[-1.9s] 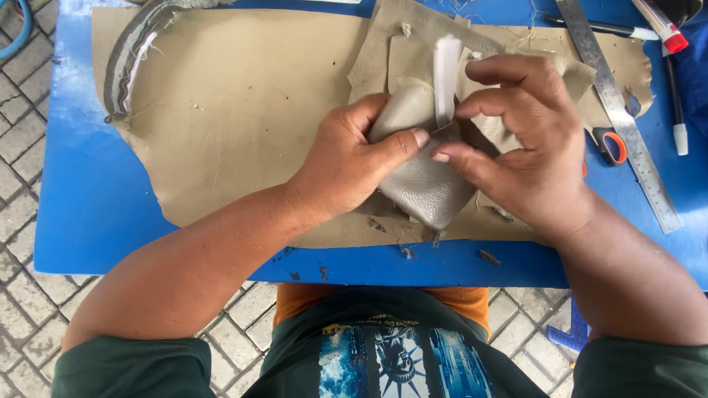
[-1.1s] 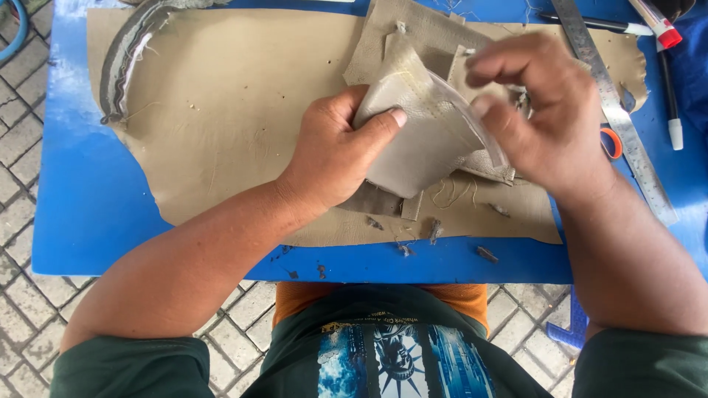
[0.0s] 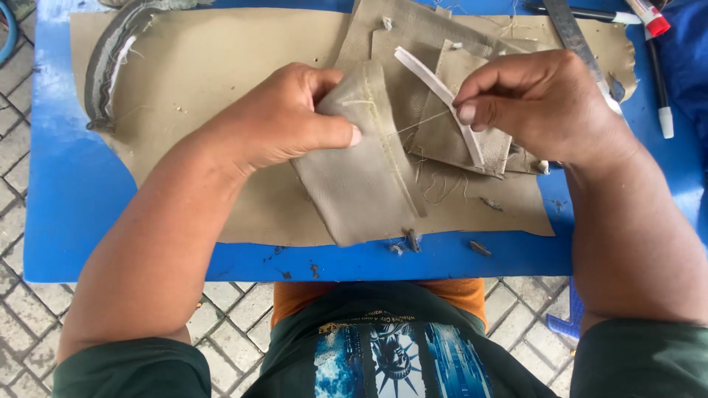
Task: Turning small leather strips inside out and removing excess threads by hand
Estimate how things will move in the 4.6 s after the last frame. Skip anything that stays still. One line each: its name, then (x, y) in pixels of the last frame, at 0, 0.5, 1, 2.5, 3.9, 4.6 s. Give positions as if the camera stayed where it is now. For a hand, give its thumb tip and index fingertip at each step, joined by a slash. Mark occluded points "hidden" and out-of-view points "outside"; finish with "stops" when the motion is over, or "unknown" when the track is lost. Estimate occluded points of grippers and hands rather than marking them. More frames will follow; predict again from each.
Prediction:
taupe leather panel with stitched edge: (360, 160) (358, 207) (358, 207) (358, 207) (358, 207) (398, 195)
narrow white fabric strip: (448, 99) (444, 77) (408, 137) (400, 156) (433, 74) (449, 35)
left hand: (348, 137)/(341, 132) (389, 115)/(375, 84) (413, 147)/(416, 120) (408, 161)/(403, 162) (391, 126)/(385, 48) (393, 129)/(368, 155)
right hand: (458, 112)/(457, 106) (456, 90)/(447, 83) (450, 126)/(422, 135) (441, 164)/(458, 124) (464, 78)/(469, 56) (408, 157)/(424, 138)

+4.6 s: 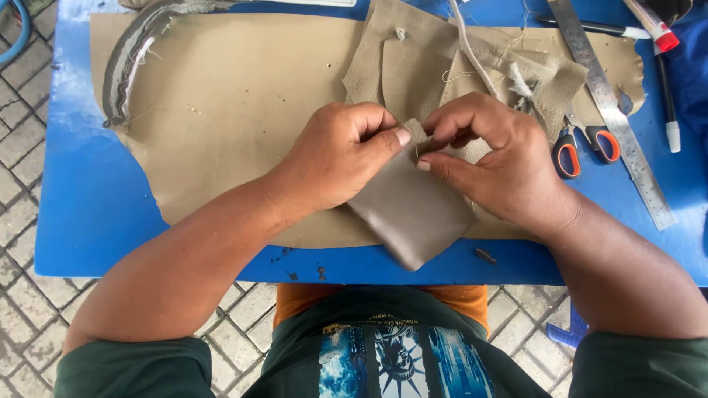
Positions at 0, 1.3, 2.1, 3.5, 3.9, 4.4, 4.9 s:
taupe leather panel with stitched edge: (412, 199) (432, 176) (435, 175) (431, 169) (436, 154) (429, 130) (426, 135)
left hand: (406, 134)/(380, 159) (417, 156)/(380, 167) (421, 153)/(386, 165) (422, 141)/(378, 166) (416, 135)/(370, 160) (430, 158)/(446, 145) (426, 153)/(403, 158)
right hand: (419, 162)/(436, 143) (458, 115)/(453, 123) (469, 114)/(463, 112) (448, 128)/(455, 133) (492, 126)/(496, 135) (460, 119)/(467, 138) (447, 135)/(452, 140)

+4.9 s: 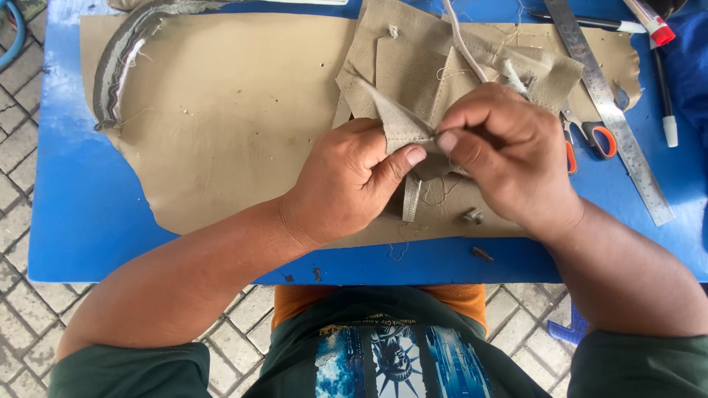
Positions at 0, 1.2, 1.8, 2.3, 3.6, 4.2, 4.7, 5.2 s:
taupe leather panel with stitched edge: (416, 135) (406, 120) (414, 156) (417, 167) (403, 140) (408, 152) (411, 159) (412, 161)
left hand: (419, 152)/(396, 158) (409, 142)/(402, 151) (413, 142)/(402, 160) (415, 145)/(400, 156) (403, 157)/(395, 169) (401, 167)/(388, 172) (403, 143)/(386, 164) (400, 137)/(380, 160)
right hand: (440, 134)/(446, 139) (427, 132)/(432, 118) (436, 133)/(433, 133) (425, 147)/(428, 147) (425, 147)/(426, 156) (418, 150)/(419, 153) (448, 144)/(431, 126) (477, 98)/(476, 89)

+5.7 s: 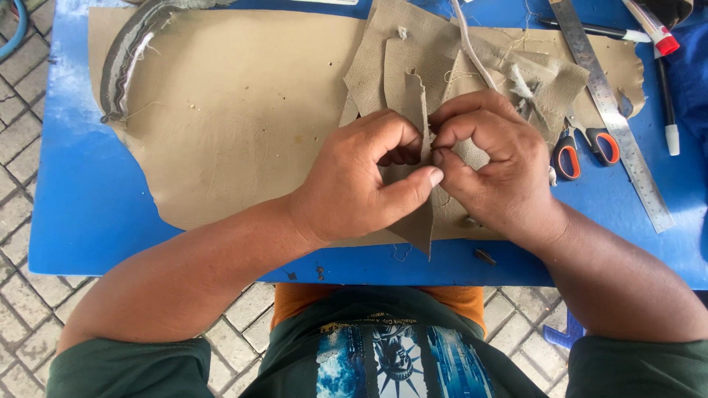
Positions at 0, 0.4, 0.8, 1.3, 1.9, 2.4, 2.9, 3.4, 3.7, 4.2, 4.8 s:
taupe leather panel with stitched edge: (423, 160) (417, 173) (419, 182) (416, 168) (424, 157) (425, 157) (426, 161) (426, 161) (428, 167) (425, 167) (417, 152)
left hand: (433, 171)/(416, 156) (411, 170)/(397, 175) (412, 178)/(403, 182) (426, 154)/(406, 167) (423, 137)/(389, 165) (420, 141)/(389, 167) (419, 143)/(393, 166) (413, 146)/(376, 170) (419, 153)/(379, 173) (414, 152)/(373, 170) (420, 130)/(373, 32)
right hand: (441, 149)/(440, 152) (484, 114)/(481, 121) (448, 127)/(448, 132) (423, 152)/(432, 149) (435, 141)/(435, 136) (493, 96)/(467, 112) (460, 120)/(456, 125) (447, 137)/(441, 133) (471, 137)/(459, 134) (484, 124)/(471, 131) (448, 147)/(451, 129)

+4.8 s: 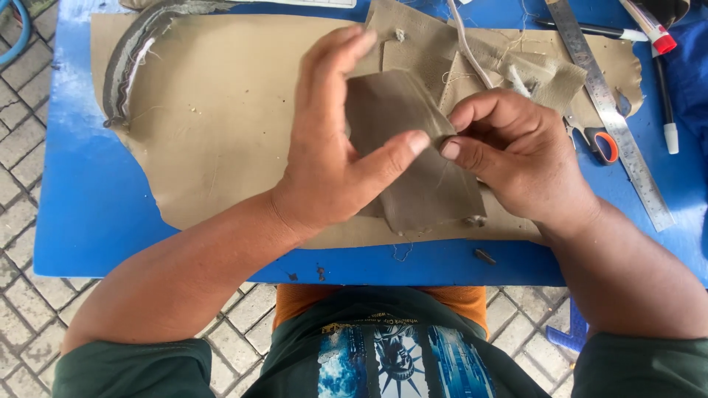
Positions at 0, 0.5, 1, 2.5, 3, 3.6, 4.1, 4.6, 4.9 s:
taupe leather panel with stitched edge: (415, 155) (426, 179) (427, 180) (424, 195) (422, 200) (424, 196) (428, 189) (429, 183) (435, 178)
left hand: (417, 133)/(368, 38) (415, 150)/(397, 164) (417, 158)/(397, 172) (414, 169)/(396, 180) (414, 170)/(389, 183) (415, 162)/(371, 178) (417, 159)/(376, 180) (411, 150)/(373, 178) (410, 145)/(370, 174)
right hand: (445, 150)/(448, 132) (448, 147)/(450, 127) (442, 141)/(441, 146) (436, 153)/(436, 155) (440, 155)/(427, 153) (469, 145)/(470, 149) (457, 151)/(454, 158) (460, 166)/(469, 128) (499, 115)/(493, 124)

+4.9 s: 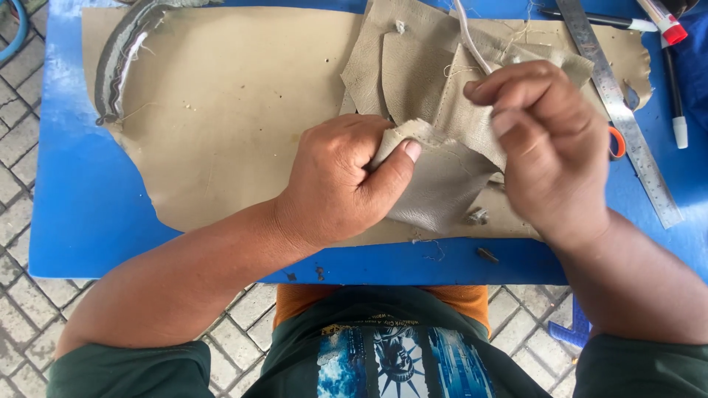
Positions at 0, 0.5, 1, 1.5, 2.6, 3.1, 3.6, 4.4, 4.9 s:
taupe leather panel with stitched edge: (434, 177) (423, 176) (422, 179) (416, 180) (424, 165) (420, 168) (425, 171) (396, 102) (389, 97)
left hand: (408, 143)/(367, 174) (406, 144)/(365, 171) (410, 152)/(389, 166) (408, 158)/(411, 199) (405, 151)/(409, 193) (390, 164)/(414, 192) (419, 150)/(421, 124) (409, 131)/(413, 105) (401, 100)/(407, 96)
right hand: (500, 112)/(493, 121) (454, 147)/(462, 134) (453, 135)/(464, 106) (447, 180)/(441, 159) (457, 151)/(456, 158) (435, 165)/(434, 163) (455, 138)/(450, 100) (440, 120)/(455, 101) (444, 120)/(442, 89)

